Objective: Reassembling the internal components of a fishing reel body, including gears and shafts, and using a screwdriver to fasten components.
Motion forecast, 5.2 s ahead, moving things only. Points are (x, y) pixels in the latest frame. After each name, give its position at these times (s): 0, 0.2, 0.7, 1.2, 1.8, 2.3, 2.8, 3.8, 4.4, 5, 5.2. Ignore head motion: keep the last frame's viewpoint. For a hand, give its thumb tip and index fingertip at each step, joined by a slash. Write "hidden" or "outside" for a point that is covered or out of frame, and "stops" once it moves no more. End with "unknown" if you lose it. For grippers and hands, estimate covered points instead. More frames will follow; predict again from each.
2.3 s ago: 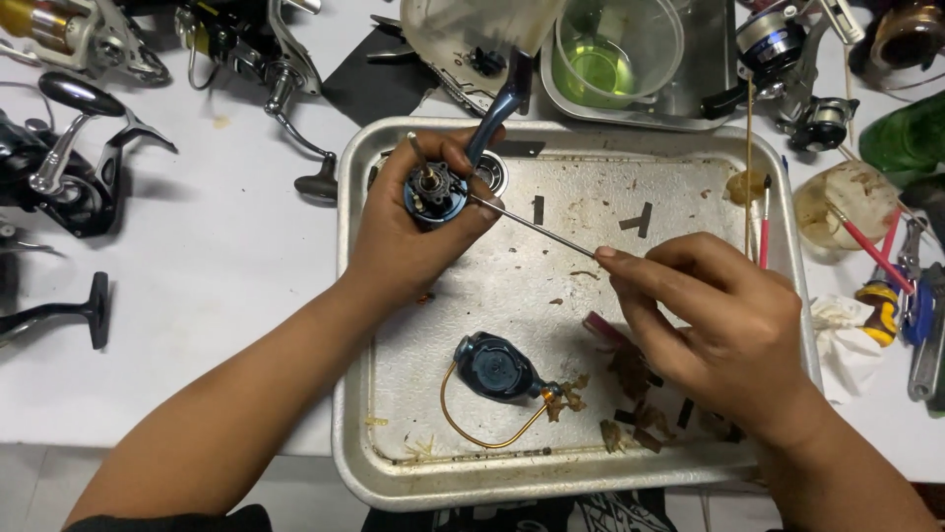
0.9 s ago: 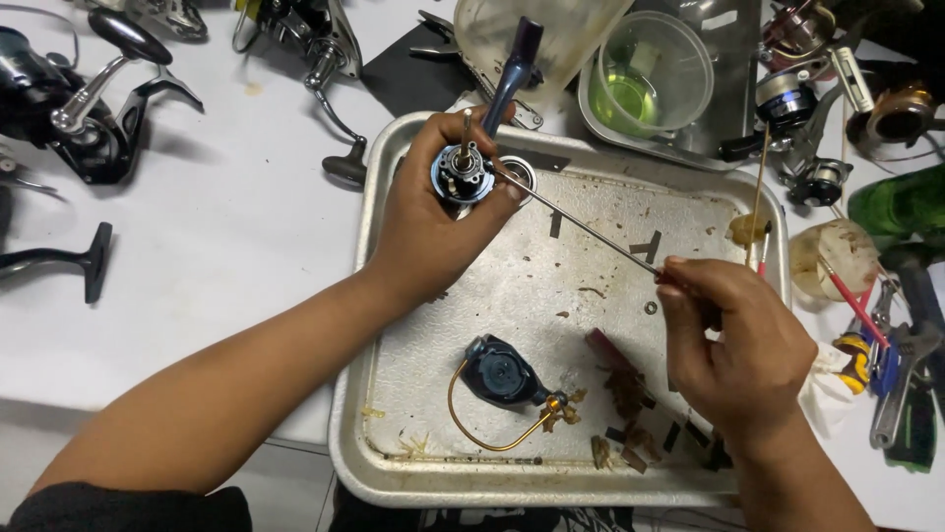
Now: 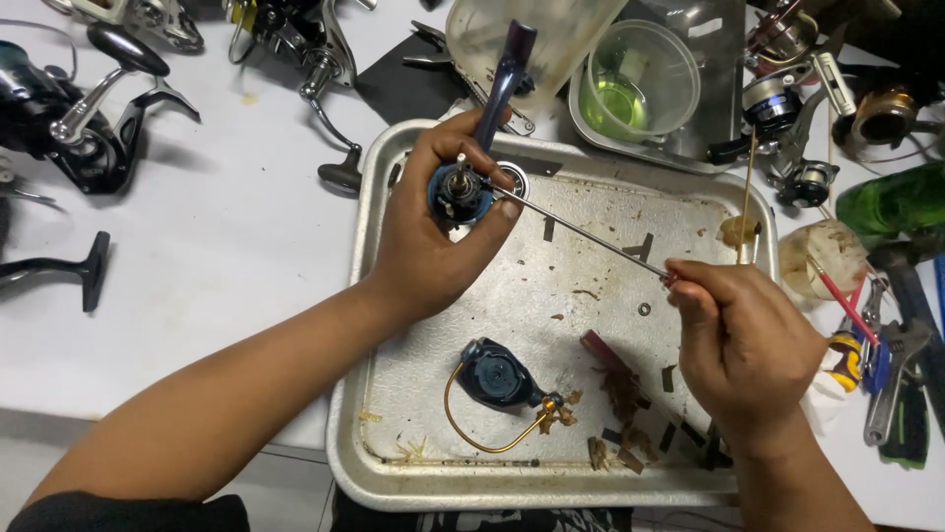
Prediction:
dark blue fishing reel body: (461, 188) (458, 189) (462, 195) (467, 205) (474, 222) (471, 218) (484, 234) (481, 228) (483, 223) (467, 202) (443, 165)
screwdriver with clear and red handle: (632, 259) (623, 256) (629, 258) (639, 266) (610, 278) (603, 279) (600, 301) (606, 300) (598, 274) (635, 269) (735, 240)
left hand: (513, 205)/(488, 172) (506, 205)/(483, 170) (511, 213)/(488, 181) (513, 223)/(491, 189) (542, 254)/(502, 209) (534, 237)/(497, 204) (546, 271)/(512, 224) (544, 258)/(507, 218) (545, 254)/(511, 213) (531, 227)/(495, 188) (495, 180)/(464, 152)
right hand: (683, 286)/(676, 268) (666, 290)/(683, 258) (675, 295)/(680, 269) (692, 283)/(671, 278) (646, 308)/(622, 283) (614, 292)/(614, 273) (620, 329)/(598, 310) (601, 323)/(582, 298) (596, 317)/(595, 283) (633, 304)/(609, 276) (744, 277)/(716, 261)

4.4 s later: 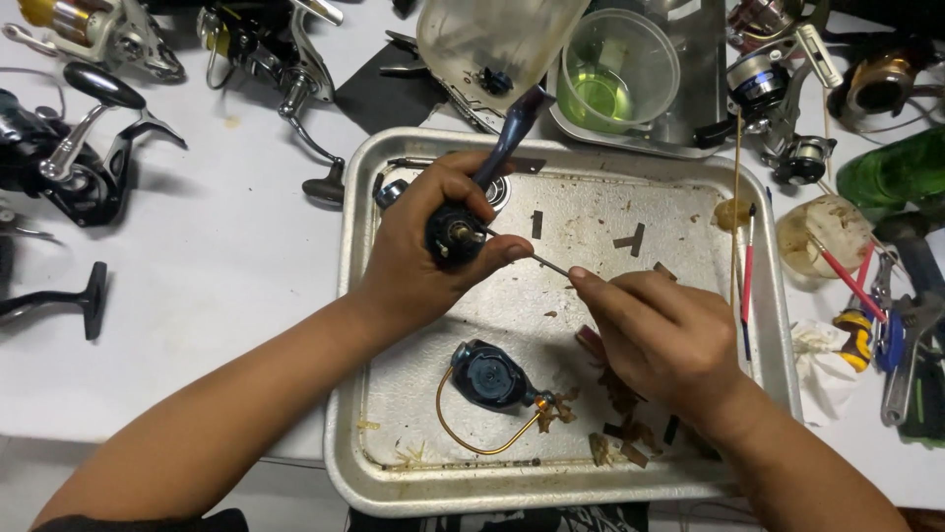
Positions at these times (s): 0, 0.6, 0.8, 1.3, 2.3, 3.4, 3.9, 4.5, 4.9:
dark blue fishing reel body: (458, 228) (441, 208) (415, 173) (410, 173) (415, 173) (451, 199) (455, 203) (459, 214) (461, 216)
screwdriver with clear and red handle: (564, 272) (602, 264) (709, 227) (686, 292) (604, 246) stops
screwdriver with dark red handle: (591, 343) (591, 343) (591, 343) (591, 343) (789, 213) (571, 244) (571, 244) (588, 251) (597, 259)
left hand: (522, 253)/(485, 216) (507, 228)/(468, 192) (468, 184)/(435, 159) (463, 177)/(428, 147) (468, 186)/(447, 151) (511, 225)/(488, 176) (511, 226)/(491, 180) (516, 233)/(498, 191) (519, 238)/(503, 198)
right hand: (581, 313)/(578, 280) (617, 298)/(592, 271) (732, 262)/(703, 248) (669, 314)/(671, 294) (833, 242)/(837, 213) (618, 282)/(606, 261) (618, 281)/(603, 261) (617, 282)/(631, 260) (617, 291)/(618, 263)

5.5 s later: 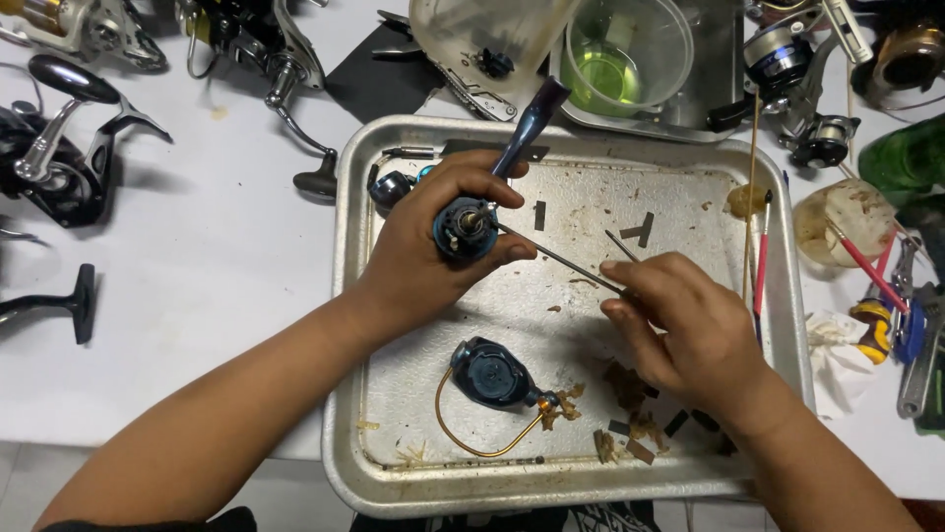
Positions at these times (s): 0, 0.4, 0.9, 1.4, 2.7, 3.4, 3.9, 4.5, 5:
dark blue fishing reel body: (468, 226) (468, 229) (473, 231) (471, 235) (484, 258) (482, 257) (444, 188) (467, 211) (471, 217)
screwdriver with dark red handle: (608, 285) (599, 288) (573, 275) (591, 298) (571, 299) (593, 317) (628, 270) (613, 256) (598, 269)
left hand: (529, 253)/(515, 204) (532, 257)/(516, 209) (535, 264)/(522, 214) (534, 266)/(519, 216) (540, 291)/(528, 239) (542, 301)/(529, 243) (451, 214)/(476, 159) (521, 249)/(516, 190) (525, 254)/(521, 204)
right hand: (611, 306)/(608, 267) (626, 303)/(592, 280) (608, 303)/(584, 278) (592, 312)/(581, 285) (595, 326)/(584, 307) (606, 326)/(574, 304) (641, 299)/(615, 253) (641, 283)/(627, 267) (623, 293)/(613, 277)

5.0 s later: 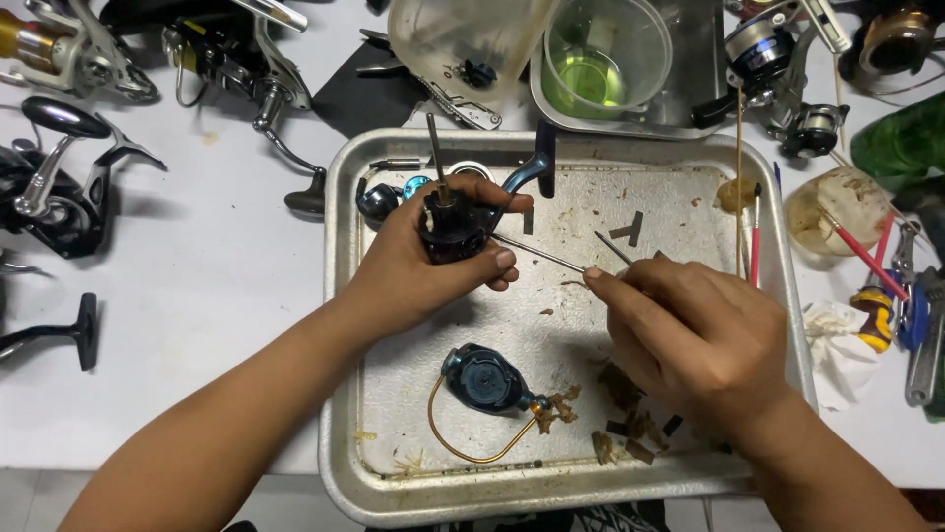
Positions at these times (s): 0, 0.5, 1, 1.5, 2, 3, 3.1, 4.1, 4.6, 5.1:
screwdriver with dark red handle: (582, 269) (579, 268) (568, 276) (573, 269) (582, 260) (567, 283) (566, 285) (545, 294) (571, 312) (565, 304)
left hand: (510, 258)/(504, 209) (513, 258)/(506, 207) (515, 256)/(503, 205) (514, 257)/(498, 207) (522, 242)/(503, 198) (514, 242)/(501, 205) (515, 241)/(501, 206) (505, 241)/(484, 205) (505, 242)/(485, 203) (499, 231)/(472, 197)
right hand: (607, 292)/(597, 277) (609, 292)/(595, 273) (592, 299)/(574, 281) (607, 297)/(582, 273) (609, 285)/(589, 261) (594, 304)/(579, 286) (594, 308)/(578, 287) (586, 326)/(551, 292) (587, 320)/(552, 297) (571, 315)/(538, 287)

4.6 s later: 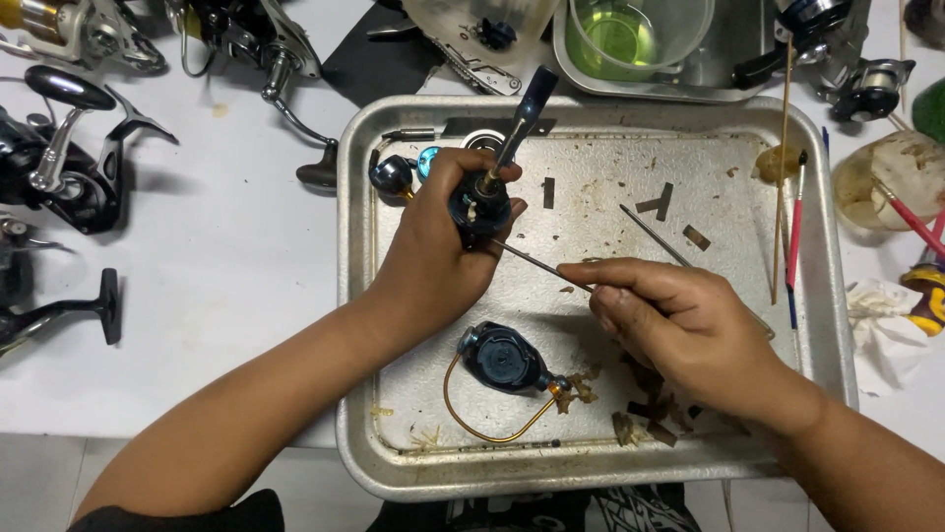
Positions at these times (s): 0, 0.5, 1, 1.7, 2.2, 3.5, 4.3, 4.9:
dark blue fishing reel body: (481, 201) (470, 187) (479, 196) (452, 165) (469, 176) (485, 180) (484, 180) (447, 132)
screwdriver with dark red handle: (588, 288) (582, 280) (583, 289) (609, 241) (577, 253) (549, 264) (572, 276) (741, 148)
left hand: (518, 213)/(497, 171) (512, 202)/(483, 165) (515, 211)/(493, 171) (433, 128)/(468, 129) (450, 148)/(487, 146) (503, 197)/(506, 155) (505, 205)/(504, 155) (444, 154)/(463, 85)
right hand: (605, 296)/(568, 272) (588, 291)/(554, 262) (589, 300)/(560, 270) (634, 266)/(616, 241) (612, 274)/(591, 260) (587, 297)/(560, 267) (584, 284)/(557, 261) (811, 224)/(768, 152)

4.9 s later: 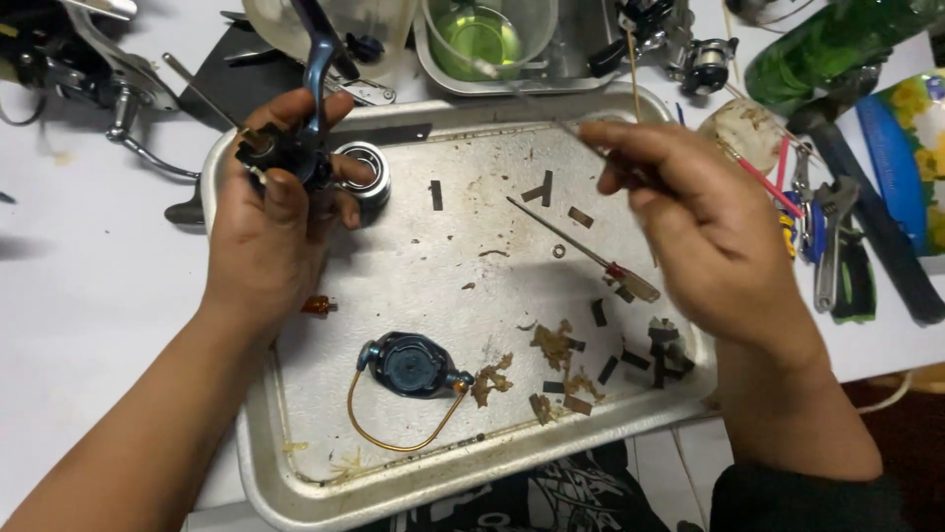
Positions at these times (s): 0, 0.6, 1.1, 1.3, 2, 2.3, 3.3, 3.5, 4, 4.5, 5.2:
dark blue fishing reel body: (289, 154) (282, 173) (319, 199) (330, 206) (116, 150) (37, 104) (60, 105) (80, 109) (155, 137) (329, 215) (389, 238)
screwdriver with dark red handle: (576, 133) (579, 298) (563, 302) (556, 305) (564, 320) stops
teal metal cylindrical cap: (298, 184) (298, 184) (298, 184) (298, 184) (298, 184) (298, 184) outside outside (453, 40) (535, 90) (522, 133)
left hand: (278, 177)/(306, 104) (312, 201)/(294, 84) (375, 217)/(343, 110) (386, 227)/(348, 113) (213, 149)/(77, 6) (117, 85)/outside (133, 81)/outside (155, 94)/outside (227, 137)/(138, 44) (374, 244)/(364, 179) (430, 274)/(424, 210)
right hand: (641, 194)/(594, 135) (593, 339)/(576, 286) (576, 345)/(561, 297) (576, 343)/(560, 299) (554, 242)/(542, 216) (368, 162)/(361, 139) (408, 17)/outside (477, 7)/outside (468, 21)/(454, 33) (557, 66)/(534, 91) (550, 132)/(526, 108)

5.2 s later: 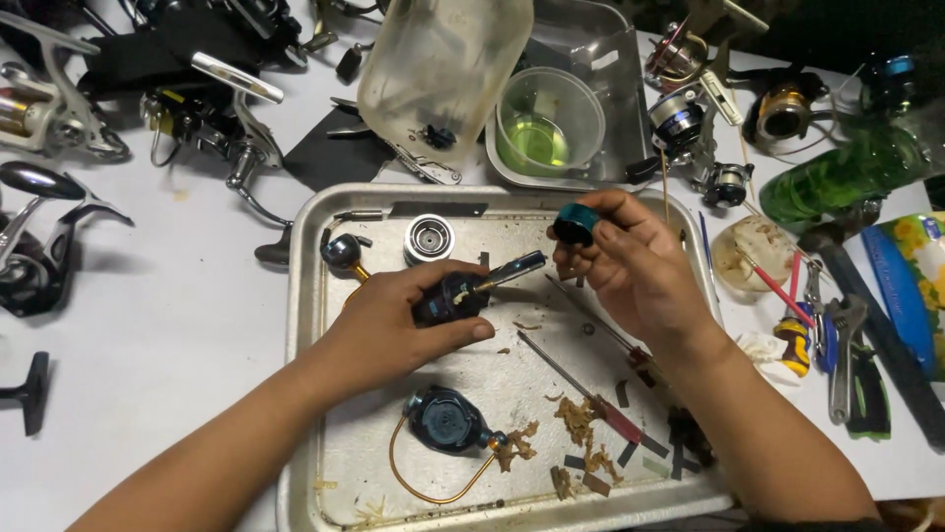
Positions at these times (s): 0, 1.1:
teal metal cylindrical cap: (576, 225) (539, 304)
right hand: (602, 228)/(582, 205) (530, 340)/(543, 279)

